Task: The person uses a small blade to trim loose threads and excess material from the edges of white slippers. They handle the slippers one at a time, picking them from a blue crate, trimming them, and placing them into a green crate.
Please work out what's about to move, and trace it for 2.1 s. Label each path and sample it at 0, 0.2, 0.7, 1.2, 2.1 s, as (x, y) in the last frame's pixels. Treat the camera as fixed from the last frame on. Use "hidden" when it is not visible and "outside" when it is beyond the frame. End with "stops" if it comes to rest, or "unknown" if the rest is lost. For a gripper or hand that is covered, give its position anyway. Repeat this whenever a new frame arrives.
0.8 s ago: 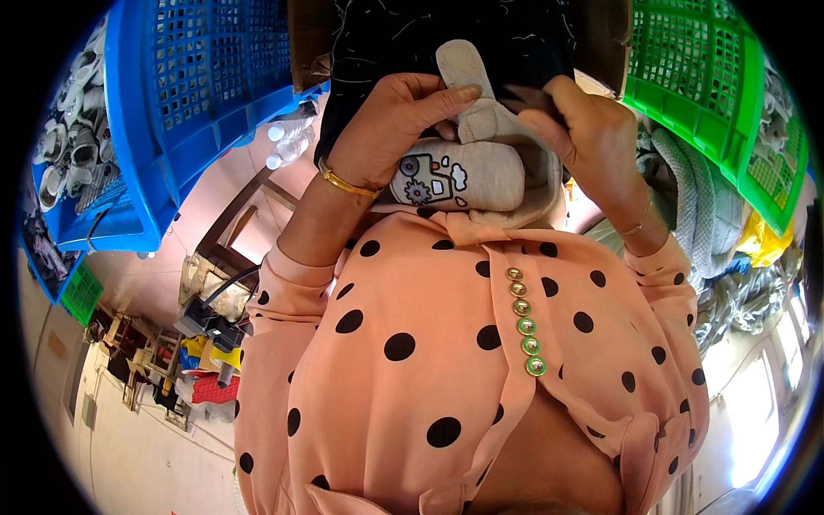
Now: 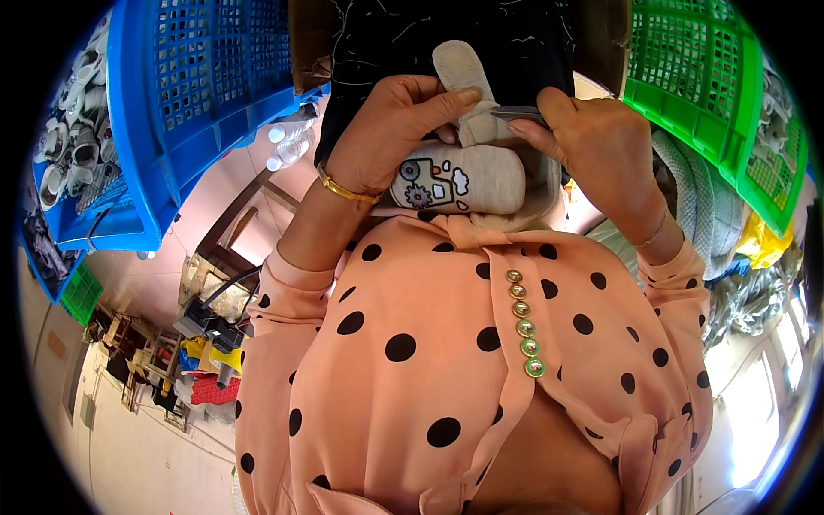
small metal thread-trimming blade: (520, 113) (515, 115) (520, 115) (522, 113) (504, 130)

